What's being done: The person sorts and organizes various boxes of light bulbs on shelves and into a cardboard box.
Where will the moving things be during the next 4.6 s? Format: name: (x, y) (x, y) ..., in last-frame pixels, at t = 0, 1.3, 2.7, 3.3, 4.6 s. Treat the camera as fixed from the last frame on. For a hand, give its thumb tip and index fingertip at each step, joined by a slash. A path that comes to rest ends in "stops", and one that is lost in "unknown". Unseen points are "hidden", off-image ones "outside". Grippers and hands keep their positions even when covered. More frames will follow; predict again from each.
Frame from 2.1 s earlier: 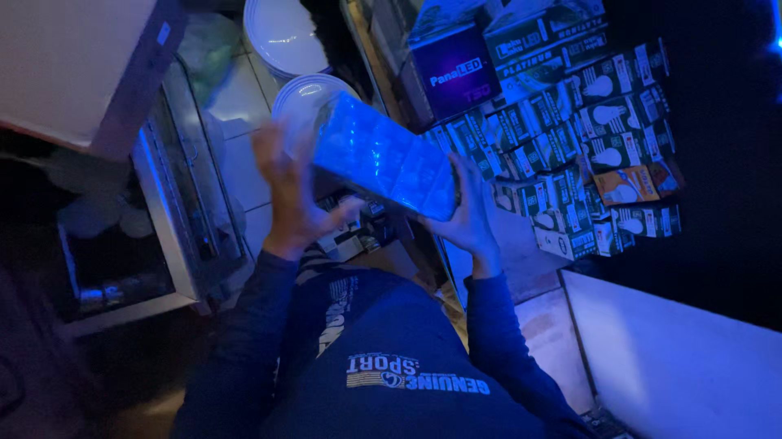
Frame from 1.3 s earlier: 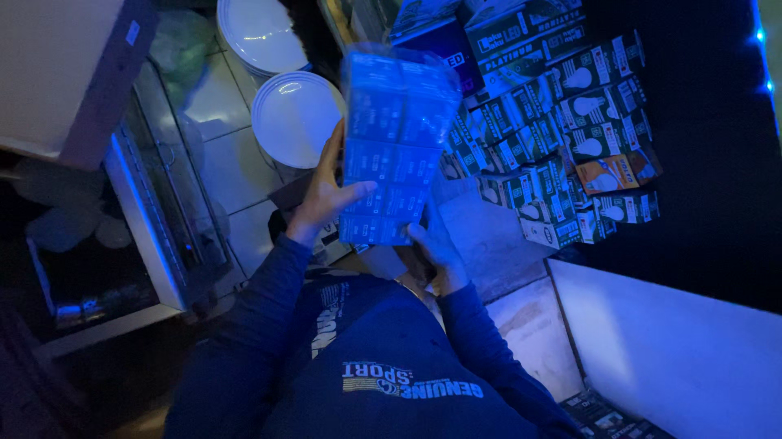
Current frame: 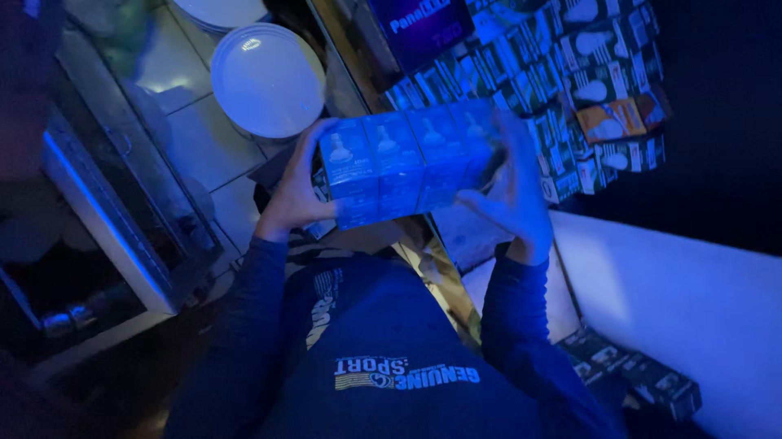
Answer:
shrink-wrapped blue pack of bulb boxes: (413, 162) (484, 193) (494, 222) stops
left hand: (350, 205)/(331, 122) (346, 216)/(328, 184) (399, 214)/(387, 193) (308, 211)/(272, 213) (296, 208)/(281, 205)
right hand: (452, 194)/(503, 113) (471, 223)/(516, 188) (417, 225)/(431, 202) (320, 227)/(318, 209) (305, 196)/(304, 181)

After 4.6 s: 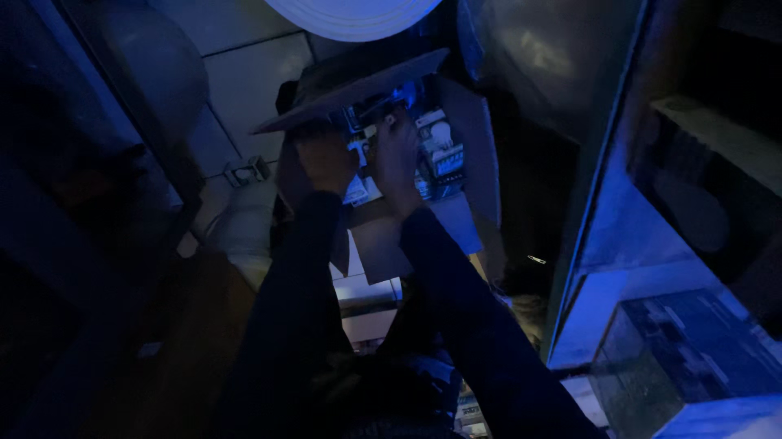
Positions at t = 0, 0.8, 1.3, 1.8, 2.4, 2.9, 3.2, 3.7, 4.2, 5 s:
green and white bulb box: hidden (435, 262) outside outside outside stops
green and white bulb box: hidden (361, 227) outside outside outside outside outside outside outside outside
left hand: (353, 151)/(330, 133) (363, 228)/(342, 172) outside outside outside outside outside outside outside (669, 429)/outside
right hand: (374, 144)/(381, 115) (407, 275)/(465, 234) outside (745, 419)/outside outside outside outside outside outside outside

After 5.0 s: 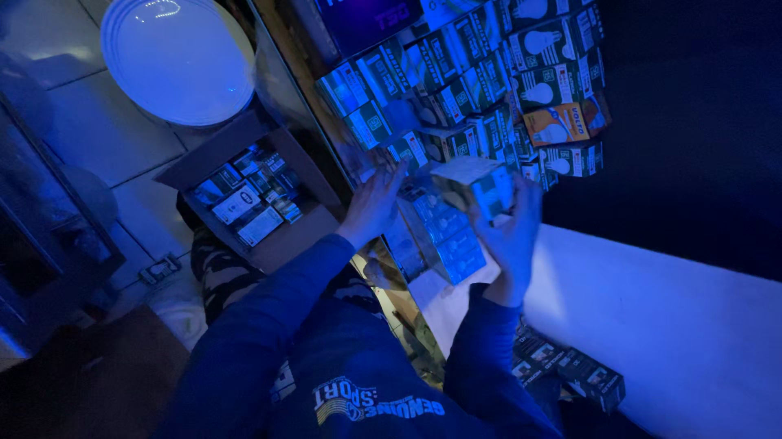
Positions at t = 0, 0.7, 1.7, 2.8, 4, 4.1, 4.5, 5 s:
green and white bulb box: (368, 124) (368, 124) (363, 128) (370, 131) (370, 132) (369, 130) (359, 139) (350, 143)
green and white bulb box: (406, 151) (411, 132) (402, 118) (402, 118) (402, 118) (402, 118) (393, 124) (385, 133)
green and white bulb box: (474, 189) (429, 168) (416, 141) (422, 153) (431, 134) stops
left hand: (390, 204)/(402, 158) (397, 187)/(408, 141) (365, 154)/(356, 122) (368, 161)/(355, 120) (369, 162)/(349, 118) (369, 161)/(349, 118) (357, 167)/(339, 123) (347, 168)/(329, 123)
right hand: (471, 212)/(509, 173) (419, 185)/(449, 152) (400, 149)/(428, 123) (399, 153)/(430, 129) (415, 144)/(440, 110) (411, 148)/(429, 112) (410, 146)/(420, 119) (416, 157)/(412, 138)

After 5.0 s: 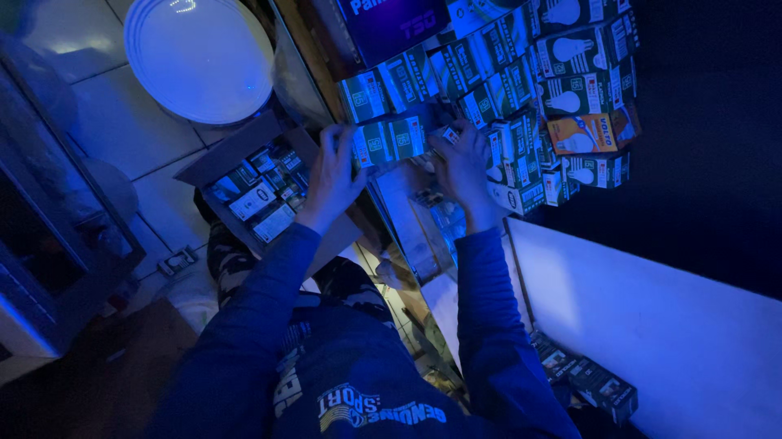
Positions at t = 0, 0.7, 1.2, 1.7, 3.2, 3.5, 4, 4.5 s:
green and white bulb box: (370, 145) (365, 147) (371, 148) (375, 155) (385, 147) (387, 148) (371, 147) (382, 163)
green and white bulb box: (406, 137) (400, 140) (406, 132) (412, 132) (419, 126) (419, 126) (404, 132) (414, 145)
green and white bulb box: (446, 137) (443, 134) (446, 124) (450, 125) (451, 117) (445, 128) stops
left hand: (366, 170)/(351, 125) (356, 173)/(348, 127) (365, 174)/(352, 129) (369, 178)/(359, 134) (382, 174)/(363, 130) (391, 172)/(368, 131) (369, 164)/(350, 122) (366, 173)/(341, 134)
right hand: (435, 162)/(431, 143) (434, 158)/(426, 145) (434, 149)/(431, 123) (432, 157)/(442, 126) (443, 147)/(448, 107) (401, 165)/(408, 125) (370, 163)/(377, 128) (457, 167)/(493, 146)

